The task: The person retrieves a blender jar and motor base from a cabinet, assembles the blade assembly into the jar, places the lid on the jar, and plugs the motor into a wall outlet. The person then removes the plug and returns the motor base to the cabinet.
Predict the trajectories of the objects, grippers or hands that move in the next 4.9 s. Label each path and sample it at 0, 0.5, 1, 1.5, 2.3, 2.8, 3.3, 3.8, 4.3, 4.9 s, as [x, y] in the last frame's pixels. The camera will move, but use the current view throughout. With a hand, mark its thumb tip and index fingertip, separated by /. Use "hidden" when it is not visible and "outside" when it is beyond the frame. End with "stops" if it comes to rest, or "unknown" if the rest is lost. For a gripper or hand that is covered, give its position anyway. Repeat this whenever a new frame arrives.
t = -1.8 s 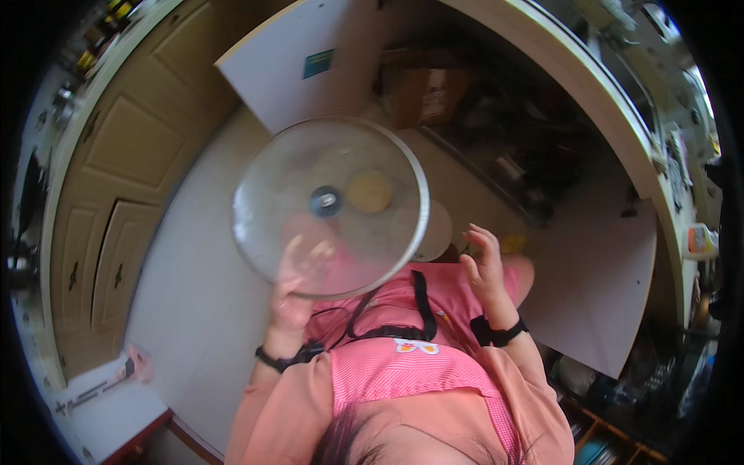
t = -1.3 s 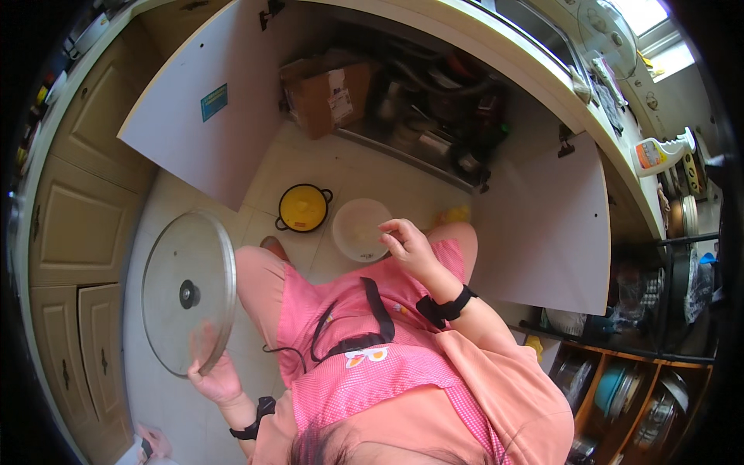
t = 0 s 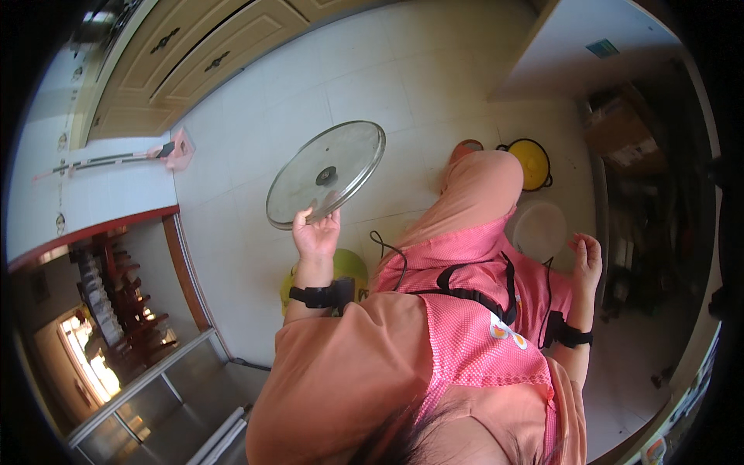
round glass pot lid: [327, 176] [321, 201] [321, 201] [308, 204] [327, 206] [383, 157] stops
brown cardboard box: [622, 134] [622, 134] [622, 134] [622, 134] [622, 134] [622, 134] [622, 134] [627, 141] [609, 164] [593, 194]
left hand: [306, 207]/[313, 200] [311, 226]/[313, 222] [311, 221]/[322, 216] [302, 221]/[310, 213] [346, 216]/[351, 221] [393, 108]/[396, 107] [610, 177]/[608, 177] [588, 189]/[587, 187] [587, 170]/[587, 168] [576, 156]/[567, 139]
right hand: [581, 242]/[579, 236] [584, 229]/[581, 225] [583, 238]/[581, 236] [571, 246]/[574, 242] [564, 242]/[567, 241] [579, 227]/[576, 226] [633, 143]/[622, 149] [634, 143]/[627, 145] [606, 190]/[606, 190] [600, 234]/[598, 225]

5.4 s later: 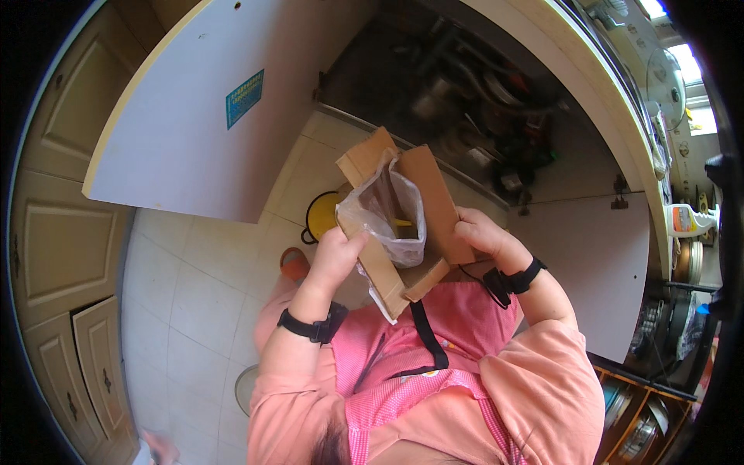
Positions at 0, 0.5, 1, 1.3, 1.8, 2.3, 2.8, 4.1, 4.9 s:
brown cardboard box: [398, 223] [373, 226] [358, 237] [372, 241] [361, 239] [337, 239] [354, 233] [388, 225] [362, 221]
clear plastic bag with yellow items: [386, 212] [378, 201] [357, 219] [347, 218] [420, 221] [458, 260] [382, 256] [426, 234] [466, 249]
left hand: [366, 234]/[368, 229] [364, 241]/[367, 243] [337, 251]/[341, 255] [342, 256]/[348, 250] [335, 256]/[338, 244] [304, 264]/[303, 238] [334, 260]/[335, 245] [370, 244]/[375, 243] [338, 240]/[342, 228]
right hand: [455, 229]/[438, 218] [399, 231]/[419, 179] [398, 267]/[402, 221] [366, 254]/[379, 211] [468, 210]/[465, 205] [542, 248]/[522, 232] [405, 261]/[400, 221] [452, 240]/[445, 224] [509, 274]/[526, 257]

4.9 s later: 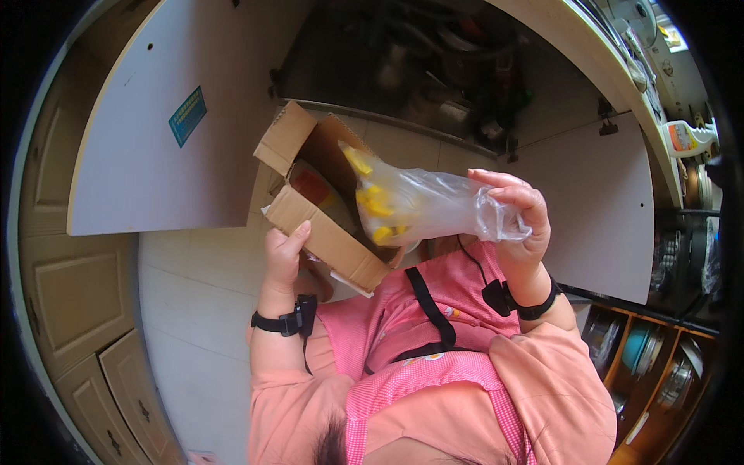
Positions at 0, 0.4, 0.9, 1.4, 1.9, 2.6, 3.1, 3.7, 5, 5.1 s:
brown cardboard box: [329, 200] [320, 201] [356, 196] [393, 222] [397, 230] [402, 235] [392, 209] [345, 181] [377, 214] [374, 212]
clear plastic bag with yellow items: [428, 203] [394, 223] [354, 193] hidden hidden hidden hidden hidden hidden hidden
white cleaner bottle with orange label: [316, 192] [316, 192] hidden hidden hidden hidden hidden [395, 218] [378, 218] [377, 216]
left hand: [306, 223]/[309, 211] [295, 225]/[294, 210] [342, 222]/[344, 211] [382, 244]/[382, 238] [379, 236]/[378, 235] [371, 233]/[376, 229] [371, 225]/[371, 220] [323, 217]/[321, 198] [347, 228]/[352, 218] [346, 226]/[351, 217]
right hand: [476, 220]/[490, 197] [432, 244]/[435, 217] [346, 188]/[338, 194] [385, 217]/[384, 215] [371, 217]/[374, 217] [356, 214]/[356, 209] [366, 205]/[364, 194] [425, 248]/[416, 229] [366, 206]/[358, 176] [364, 205]/[358, 175]

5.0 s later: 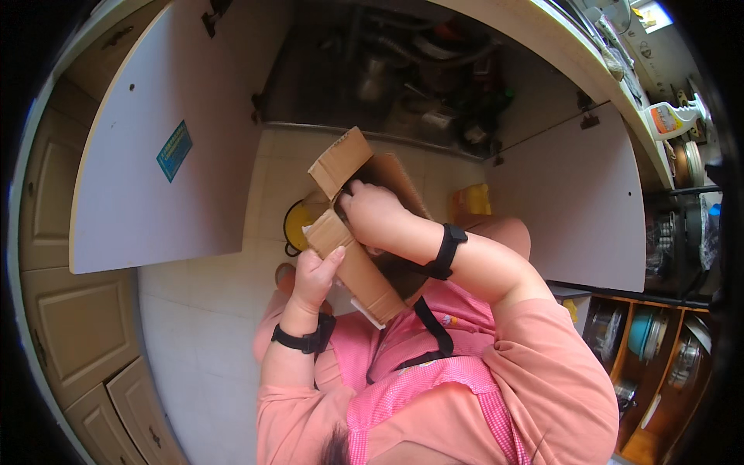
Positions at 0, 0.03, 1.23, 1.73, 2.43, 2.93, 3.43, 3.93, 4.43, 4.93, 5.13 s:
brown cardboard box: [366, 232] [363, 231] [153, 402] [195, 364] [217, 344] [227, 345] [228, 340] stops
stone mortar with pestle: [415, 111] [415, 111] [415, 111] [415, 111] [415, 111] [415, 119] [404, 124] [333, 160] [305, 164] [298, 164] [298, 164]
left hand: [338, 248]/[342, 239] [336, 247]/[341, 238] outside [186, 395]/[184, 386] [226, 365]/[226, 359] [242, 374]/[246, 369] [247, 371]/[252, 366] [278, 348]/[285, 344] unknown
right hand: [354, 226]/[345, 197] [352, 225]/[345, 196] [443, 188]/[438, 180] [441, 178]/[436, 170] [424, 143]/[424, 145] [419, 124]/[413, 134] [415, 134]/[411, 139] [343, 169]/[346, 175] [313, 171]/[315, 177] [373, 103]/[371, 108] [412, 71]/[407, 73]

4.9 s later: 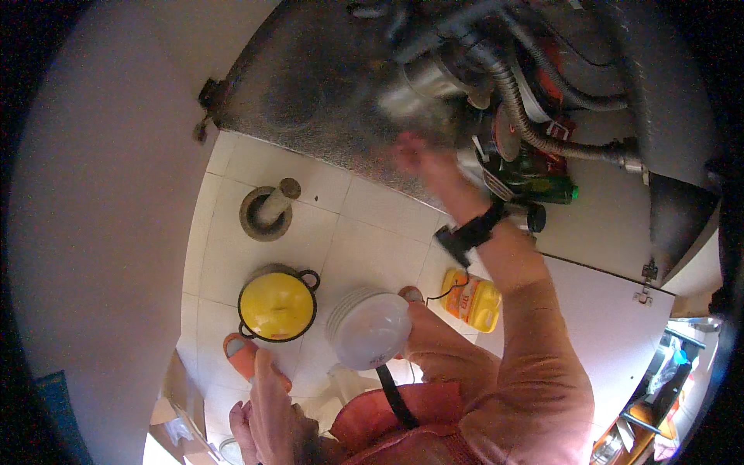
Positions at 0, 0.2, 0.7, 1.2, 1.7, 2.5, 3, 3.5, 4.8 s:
steel blender bowl with blade: [436, 76] [436, 76] [444, 86] [426, 148] [464, 262] [448, 464] outside outside outside
clear plastic blender lid with sticker: [456, 63] [456, 63] [459, 77] [432, 139] [466, 261] [450, 464] outside outside outside
right hand: [409, 137]/[400, 140] [475, 100]/[464, 97] [461, 112]/[452, 108] [451, 187]/[445, 179] [499, 266]/[486, 249] [482, 426]/[463, 419] [467, 439]/[459, 432] [477, 431]/[465, 425] [484, 438]/[465, 429]

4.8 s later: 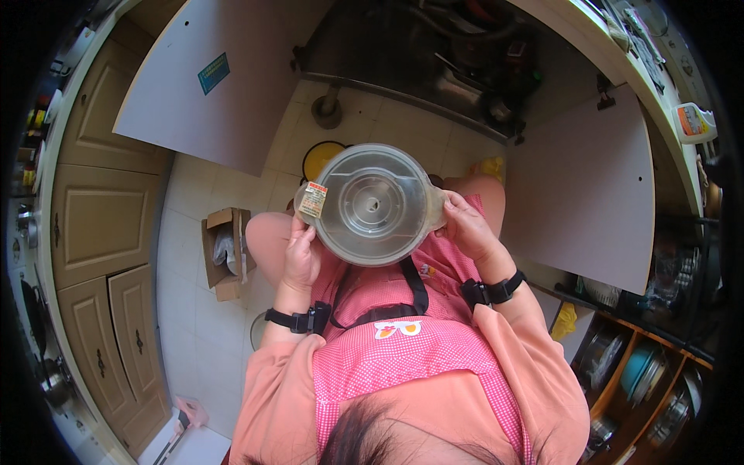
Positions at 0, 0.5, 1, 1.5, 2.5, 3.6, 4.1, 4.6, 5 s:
steel blender bowl with blade: [373, 206] [369, 207] [373, 203] [368, 205] [346, 181] [350, 186] [354, 190] stops
clear plastic blender lid with sticker: [373, 205] [369, 206] [373, 202] [368, 203] [476, 128] [469, 117] [458, 126] [464, 123] [453, 132]
left hand: [313, 225]/[309, 197] [308, 228]/[307, 203] [311, 227]/[318, 211] [338, 226]/[342, 212] [325, 226]/[328, 216] [329, 231]/[334, 218] [334, 237]/[338, 223] [332, 241]/[338, 236] [333, 240]/[339, 229]
right hand: [448, 199]/[431, 193] [449, 205]/[432, 198] [451, 201]/[436, 197] [450, 197]/[435, 193] [496, 174]/[480, 161] [499, 175]/[489, 167] [502, 177]/[492, 169] stops

